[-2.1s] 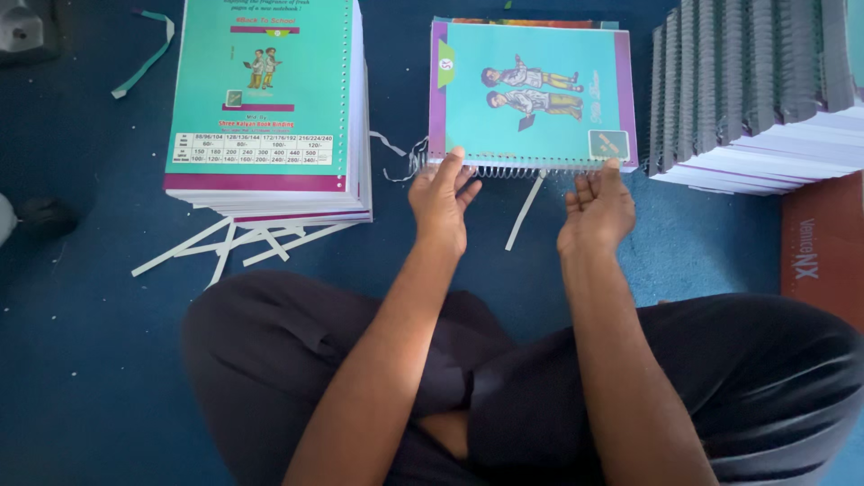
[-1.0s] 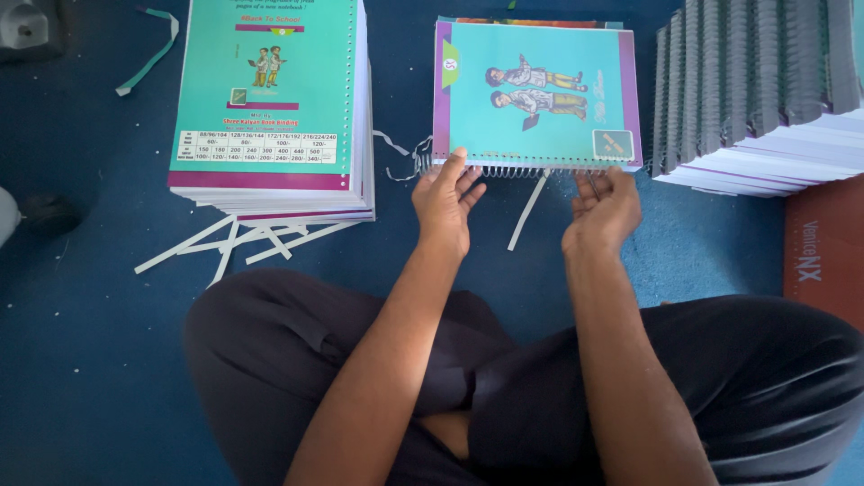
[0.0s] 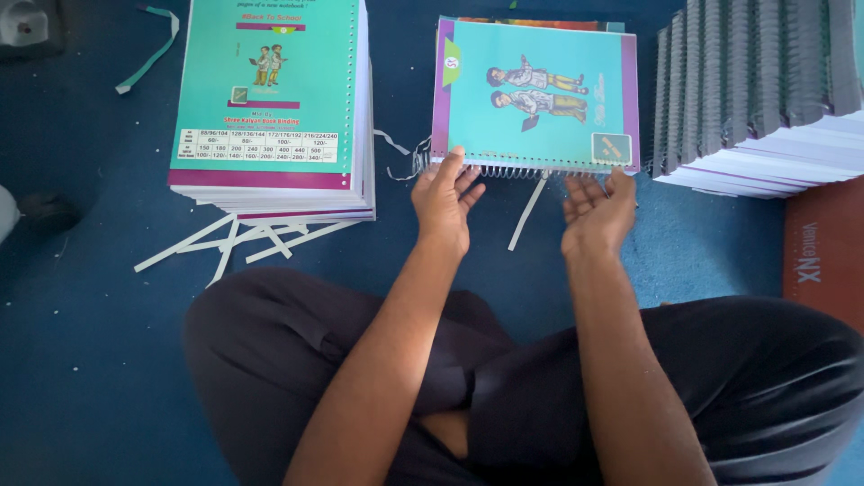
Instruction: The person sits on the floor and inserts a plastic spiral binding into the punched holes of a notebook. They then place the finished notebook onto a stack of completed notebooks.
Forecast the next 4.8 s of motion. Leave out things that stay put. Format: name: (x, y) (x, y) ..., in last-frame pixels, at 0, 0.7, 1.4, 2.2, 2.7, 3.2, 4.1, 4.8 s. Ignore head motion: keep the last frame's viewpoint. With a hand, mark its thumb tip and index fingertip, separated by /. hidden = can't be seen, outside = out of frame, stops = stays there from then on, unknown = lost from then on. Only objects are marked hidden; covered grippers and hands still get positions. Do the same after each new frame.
right hand: (622, 171)/(605, 174) (618, 169)/(605, 165) (615, 165)/(605, 170) (628, 154)/(601, 154) (609, 145)/(579, 164) (559, 160)/(556, 161) (548, 150)/(541, 162) (544, 152)/(538, 164)

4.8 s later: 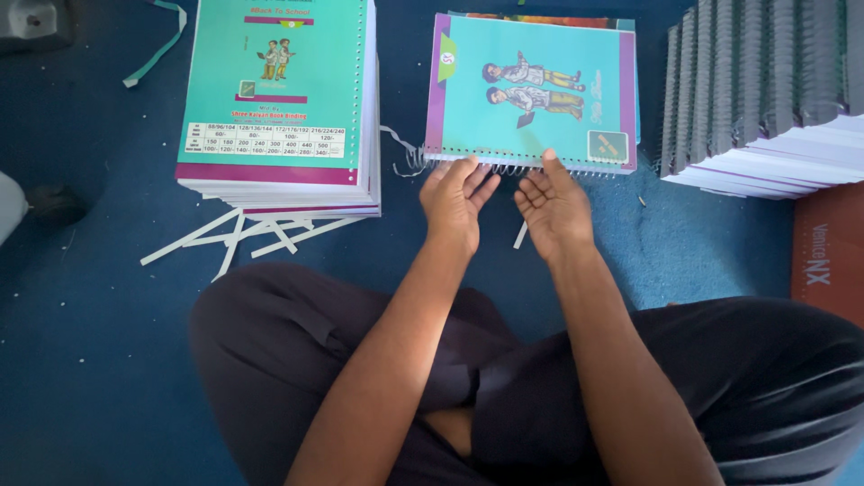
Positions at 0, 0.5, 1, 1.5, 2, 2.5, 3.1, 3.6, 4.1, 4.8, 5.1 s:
left hand: (471, 157)/(469, 150) (469, 152)/(467, 148) (473, 146)/(474, 159) (476, 153)/(469, 155) (466, 159)/(465, 151) (466, 145)/(462, 159) (465, 147)/(463, 150) (458, 144)/(463, 160) (482, 160)/(477, 149) (465, 158)/(464, 150) (465, 144)/(463, 158)
right hand: (549, 151)/(542, 163) (546, 157)/(542, 163) (535, 168)/(537, 162) (551, 156)/(540, 164) (548, 155)/(538, 169) (599, 168)/(587, 163) (618, 159)/(602, 164) (623, 158)/(598, 167) (596, 152)/(580, 161) (557, 150)/(549, 166) (536, 165)/(537, 155)

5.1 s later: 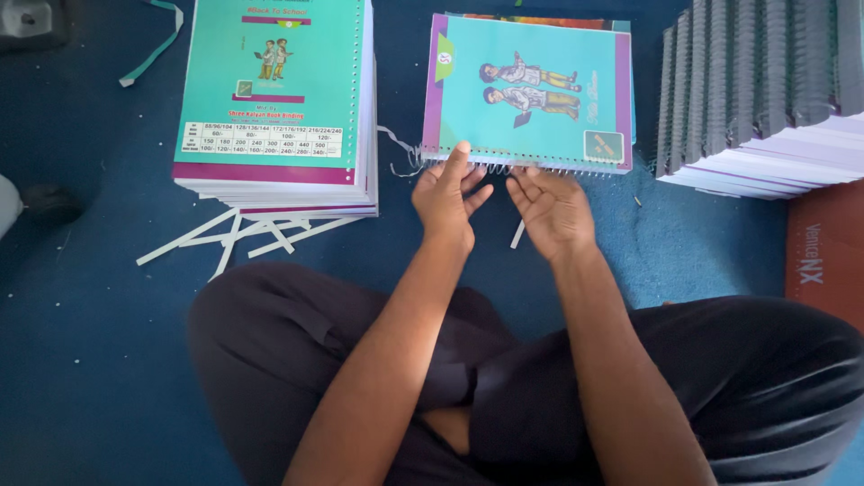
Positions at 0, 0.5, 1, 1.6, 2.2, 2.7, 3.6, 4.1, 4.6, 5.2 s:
right hand: (533, 166)/(534, 156) (532, 167)/(530, 159) (536, 155)/(525, 168) (532, 158)/(524, 166) (529, 157)/(526, 162) (540, 162)/(539, 159) (589, 151)/(562, 169) (617, 174)/(607, 170) (621, 166)/(610, 166) (625, 161)/(610, 162)

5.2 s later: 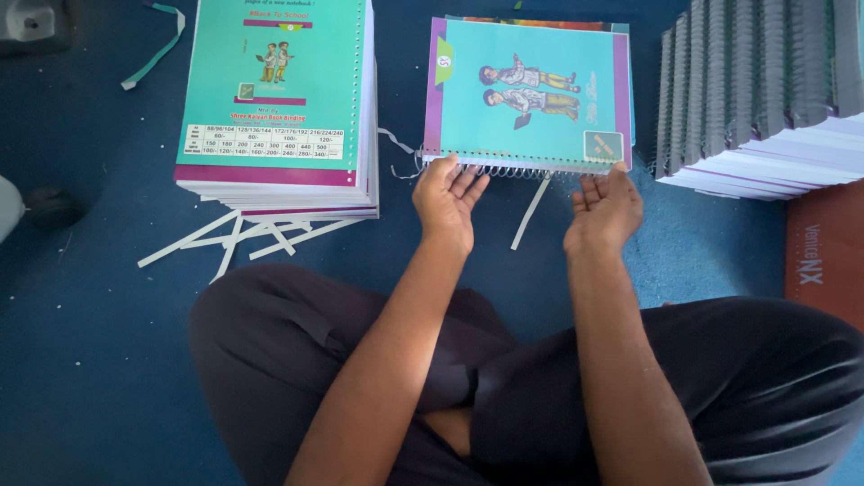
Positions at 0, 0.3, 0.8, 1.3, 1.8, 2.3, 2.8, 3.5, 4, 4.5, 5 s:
left hand: (450, 156)/(455, 152) (446, 156)/(455, 152) (455, 144)/(458, 160) (482, 156)/(471, 161) (461, 160)/(462, 154) (453, 152)/(456, 153) (452, 146)/(460, 157) (437, 147)/(447, 152) (461, 151)/(458, 165) (465, 158)/(462, 153) (467, 155)/(462, 154)
right hand: (623, 166)/(608, 167) (624, 169)/(612, 165) (605, 168)/(587, 164) (577, 164)/(560, 160) (549, 154)/(541, 165) (533, 164)/(533, 166) (527, 170)/(531, 160) (570, 162)/(553, 160) (582, 157)/(556, 169) (621, 169)/(595, 174) (626, 175)/(615, 171)

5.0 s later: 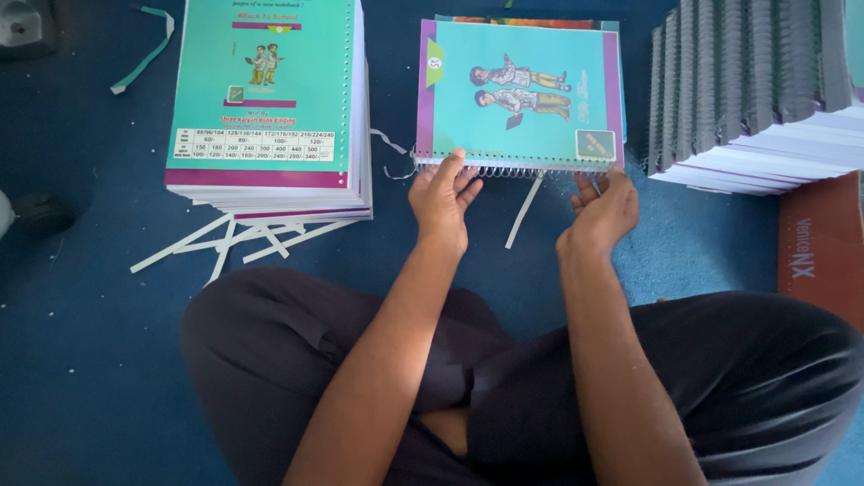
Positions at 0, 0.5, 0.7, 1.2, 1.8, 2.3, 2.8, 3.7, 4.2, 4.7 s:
teal and purple notebook: (520, 96) (520, 93) (519, 94) (518, 93) (518, 92) (520, 92) (521, 93) (523, 94) (524, 92) (552, 110)
clear plastic spiral coil: (516, 167) (518, 166) (518, 167) (516, 166) (517, 165) (518, 165) (520, 165) (522, 166) (524, 162) (553, 158)
left hand: (460, 152)/(455, 152) (460, 153)/(455, 151) (463, 157)/(458, 152) (468, 147)/(461, 161) (470, 148)/(468, 164) (446, 144)/(452, 163) (431, 156)/(447, 155) (434, 145)/(446, 154) (439, 144)/(410, 124) (461, 152)/(446, 109)
right hand: (619, 169)/(608, 166) (626, 161)/(606, 162) (631, 150)/(603, 170) (572, 162)/(564, 160) (553, 158)/(546, 158) (557, 163)/(546, 162) (561, 153)/(547, 168) (617, 159)/(584, 168) (611, 156)/(660, 146) (642, 158)/(671, 117)

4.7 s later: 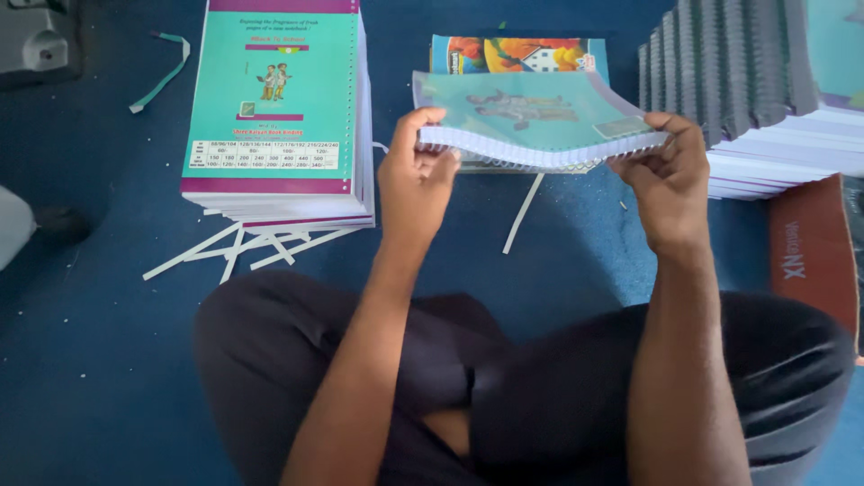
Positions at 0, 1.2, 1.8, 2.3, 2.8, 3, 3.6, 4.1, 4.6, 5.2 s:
teal and purple notebook: (537, 116) (514, 186) (516, 175) (496, 174) (498, 174) (494, 172) (494, 170) (494, 171) (498, 172) (496, 161)
clear plastic spiral coil: (540, 159) (519, 148) (520, 140) (505, 140) (510, 141) (508, 135) (508, 134) (508, 135) (512, 135) (508, 121)
left hand: (456, 154)/(441, 115) (440, 179)/(411, 136) (437, 168)/(405, 106) (611, 165)/(634, 126) (615, 162)/(635, 119) (620, 158)/(625, 131) (627, 158)/(626, 138) (623, 149)/(640, 126) (629, 169)/(639, 148) (630, 126)/(636, 124)
right hand: (622, 160)/(646, 122) (592, 189)/(603, 173) (597, 177)/(599, 172) (608, 186)/(603, 160) (636, 159)/(629, 153) (636, 160)/(629, 152) (649, 156)/(628, 158) (645, 161)/(630, 156) (648, 155)/(633, 156) (635, 143)/(621, 139)

